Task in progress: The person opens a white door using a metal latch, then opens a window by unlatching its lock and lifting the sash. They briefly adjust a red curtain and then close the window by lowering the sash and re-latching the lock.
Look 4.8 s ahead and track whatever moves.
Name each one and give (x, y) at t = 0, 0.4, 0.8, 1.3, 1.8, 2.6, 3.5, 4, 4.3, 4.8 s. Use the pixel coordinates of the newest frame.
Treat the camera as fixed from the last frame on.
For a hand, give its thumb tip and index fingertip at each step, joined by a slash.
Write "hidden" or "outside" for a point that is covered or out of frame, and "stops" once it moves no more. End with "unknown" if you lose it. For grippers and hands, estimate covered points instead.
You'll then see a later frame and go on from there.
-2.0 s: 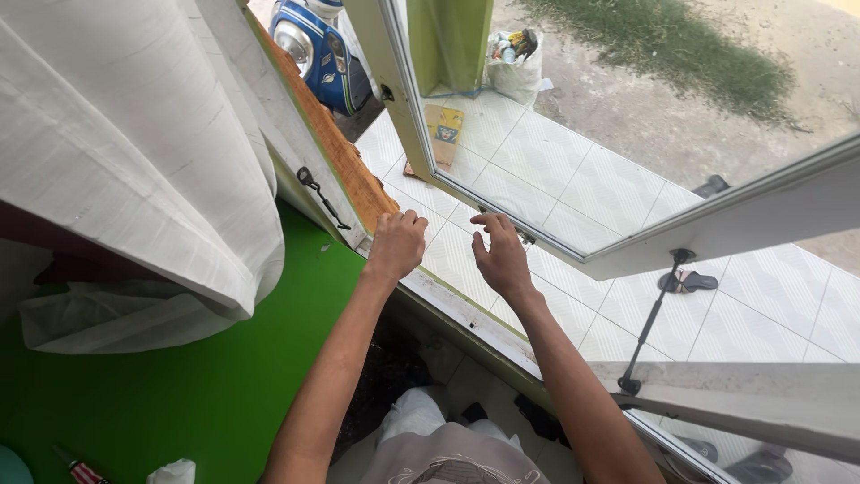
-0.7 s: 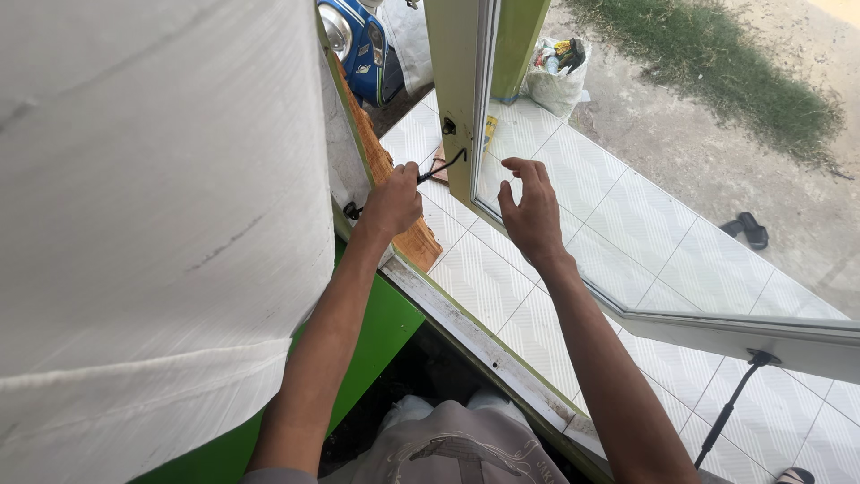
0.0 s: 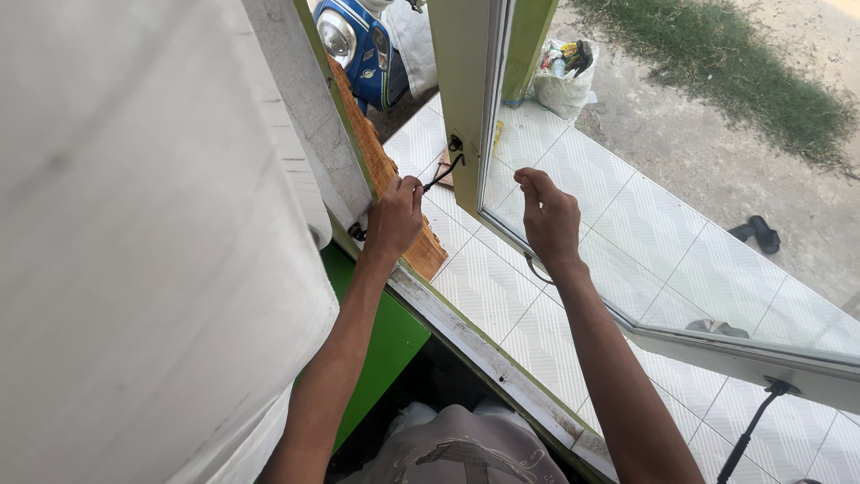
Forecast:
black metal window stay hook: (414, 194) (412, 184) (414, 186) (416, 190) (419, 197) (49, 89) (49, 89) (49, 89) (49, 89) hidden
framed glass window sash: (652, 181) (652, 187) (661, 190) (665, 185) (364, 65) stops
left hand: (421, 189)/(416, 188) (422, 182)/(415, 186) (421, 183)/(416, 185) (424, 182)/(418, 187) (414, 197)/(414, 185) (494, 276)/(483, 242) (441, 339)/(454, 325) (419, 343)/(434, 329) (428, 345)/(441, 334) (460, 356)/(467, 348)
right hand: (524, 179)/(519, 176) (528, 180)/(524, 178) (529, 184)/(525, 181) (524, 180)/(522, 174) (552, 221)/(555, 207) (570, 298)/(590, 282) (500, 355)/(499, 335) (508, 400)/(509, 382) (541, 428)/(540, 410) (572, 428)/(566, 413)

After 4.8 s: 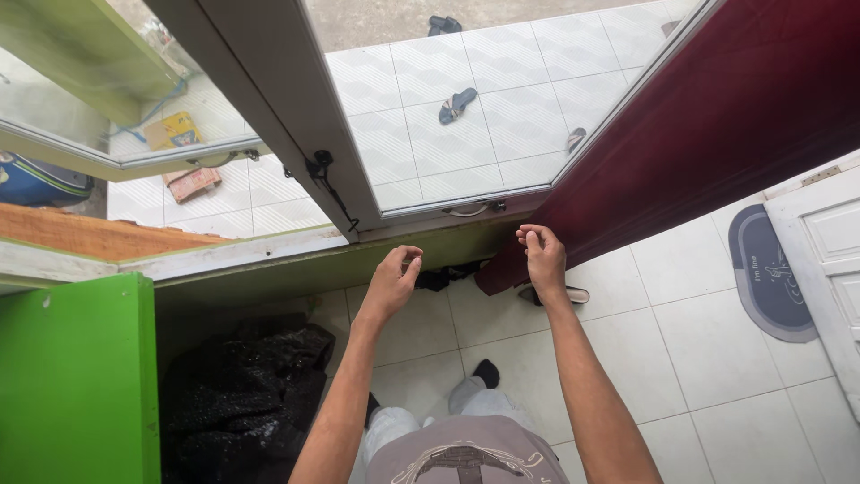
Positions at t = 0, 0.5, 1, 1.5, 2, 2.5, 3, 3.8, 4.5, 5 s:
dark red curtain: (712, 121) (712, 121) outside outside outside outside outside outside outside (764, 21)
long white board: hidden hidden hidden (781, 10) (777, 6) (773, 2) outside (778, 11) (753, 13) (622, 29)
left hand: (419, 263)/(420, 255) (479, 226)/(480, 213) (713, 177)/(688, 76) (772, 151)/(806, 96) (784, 175)/(786, 134) (735, 185)/(746, 135) (756, 136)/(742, 79) (794, 161)/(743, 116) (760, 137)/(710, 156) (645, 139)/(613, 129)
right hand: (531, 232)/(520, 229) (595, 193)/(576, 190) (769, 144)/(858, 135) (780, 141)/(768, 132) (798, 155)/(768, 156) (772, 155)/(761, 159) (785, 177)/(782, 149) (678, 154)/(675, 137) (655, 173)/(676, 148) (682, 171)/(691, 145)

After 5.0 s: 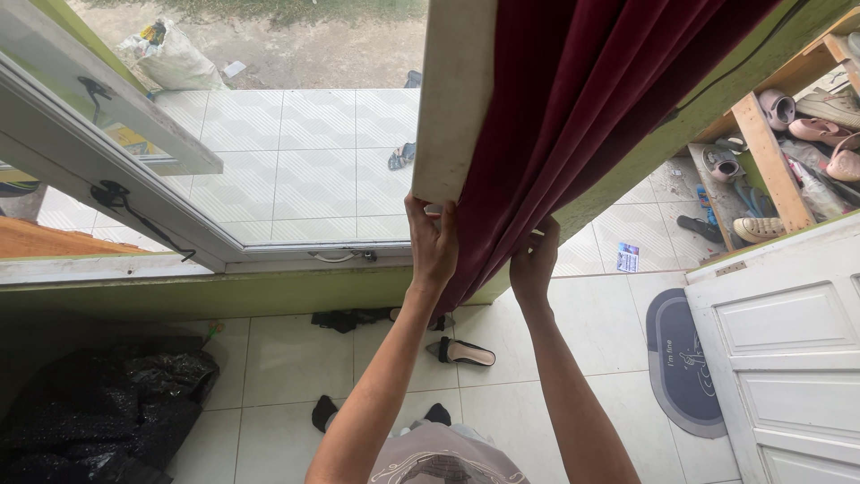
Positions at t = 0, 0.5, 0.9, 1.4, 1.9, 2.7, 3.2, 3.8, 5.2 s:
dark red curtain: (578, 114) (547, 134) (592, 239) (537, 284) (469, 339) stops
long white board: (453, 101) hidden hidden hidden (441, 270) stops
left hand: (451, 200)/(436, 187) (399, 222)/(405, 203) (402, 307)/(396, 277) (351, 338)/(348, 315) (313, 333)/(317, 323) (309, 282)/(312, 270) (323, 276)/(326, 265) (325, 273)/(332, 262) (311, 316)/(316, 294)
right hand: (526, 237)/(534, 214) (496, 250)/(519, 240) (467, 352)/(479, 349) (381, 362)/(380, 371) (333, 315)/(343, 288) (377, 277)/(379, 272) (371, 267)/(378, 265) (369, 268)/(375, 273) (378, 286)/(395, 271)

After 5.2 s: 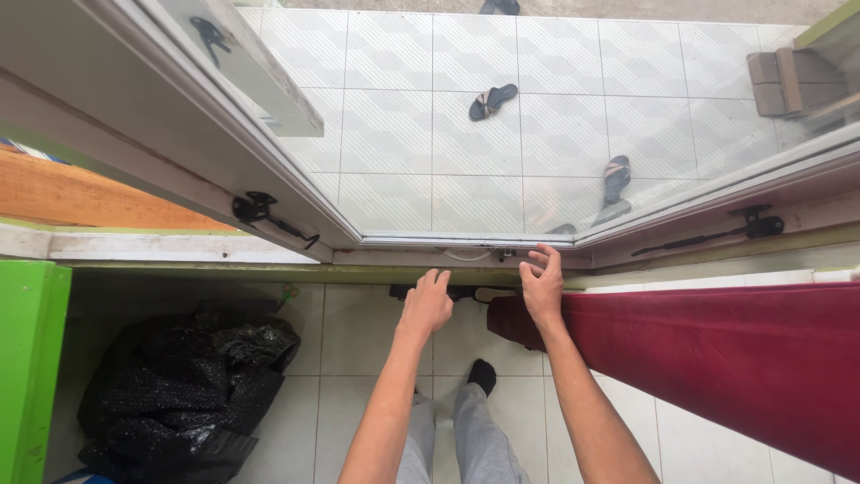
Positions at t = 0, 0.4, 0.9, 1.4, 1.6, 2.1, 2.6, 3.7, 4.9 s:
framed glass window sash: (477, 121) (553, 131) (577, 92) (582, 82) (585, 74) (586, 55) (584, 60) (586, 52) (591, 53)
black metal window stay hook: (282, 226) (282, 226) (385, 235) (391, 247) (391, 258) (399, 275) (414, 226) (410, 221) (417, 239)
left hand: (445, 297)/(445, 272) (434, 290)/(435, 267) (427, 262)/(427, 248) (418, 262)/(410, 250) (415, 262)/(408, 257) (423, 276)/(414, 268) (424, 228)/(415, 224) (414, 221)/(405, 218) (447, 219)/(424, 189)
right hand: (523, 264)/(539, 246) (500, 264)/(501, 249) (473, 213)/(469, 197) (492, 182)/(496, 185) (494, 172)/(498, 176) (503, 150)/(501, 152) (499, 146)/(498, 147) (505, 144)/(504, 147) (503, 156)/(500, 157)

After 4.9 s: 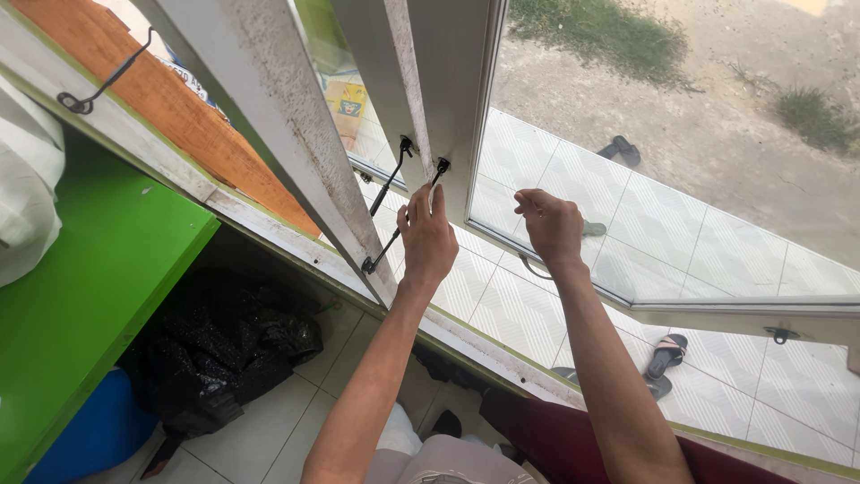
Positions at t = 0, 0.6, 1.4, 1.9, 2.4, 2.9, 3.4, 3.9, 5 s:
framed glass window sash: (658, 161) (562, 91) (562, 91) (562, 91) (562, 91) (562, 91) (562, 91) (555, 95) (544, 101)
black metal window stay hook: (406, 221) (391, 173) stops
black metal window stay hook: (699, 381) (699, 381) (699, 381) (699, 381) (665, 396) (704, 408) (719, 369) (734, 377) (731, 372)
left hand: (444, 223)/(438, 188) (531, 233)/(548, 219) (599, 309)/(613, 311) (636, 391)/(652, 380) (646, 390)/(649, 384) (644, 362)/(655, 368) (678, 296)/(728, 288) (668, 287)/(729, 282) (658, 276)/(729, 277)
right hand: (518, 197)/(517, 197) (540, 224)/(539, 211) (661, 369)/(665, 355) (674, 410)/(684, 398) (676, 405)/(681, 395) (651, 360)/(701, 349) (704, 339)/(683, 344) (731, 350)/(716, 348) (721, 338)/(731, 334)

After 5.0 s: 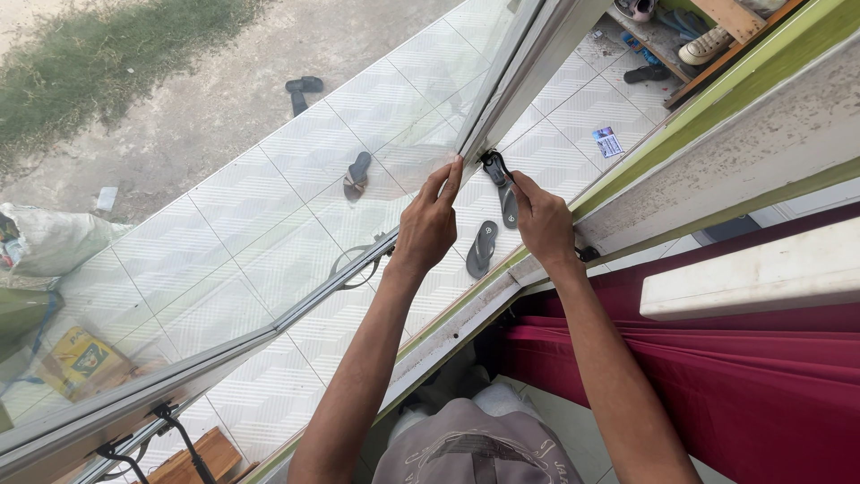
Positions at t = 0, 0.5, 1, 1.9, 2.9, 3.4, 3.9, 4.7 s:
framed glass window sash: (255, 181) (253, 181) (247, 171) (248, 163) (248, 163) hidden hidden hidden
black metal window stay hook: (535, 207) (534, 208) (532, 208) (470, 206) hidden hidden hidden hidden
left hand: (440, 204)/(461, 159) (439, 202)/(463, 157) (438, 209)/(458, 157) (437, 322)/(445, 298) outside outside outside outside
right hand: (512, 185)/(513, 172) (511, 190)/(510, 177) (517, 212)/(521, 170) (441, 329)/(434, 316) outside outside outside outside

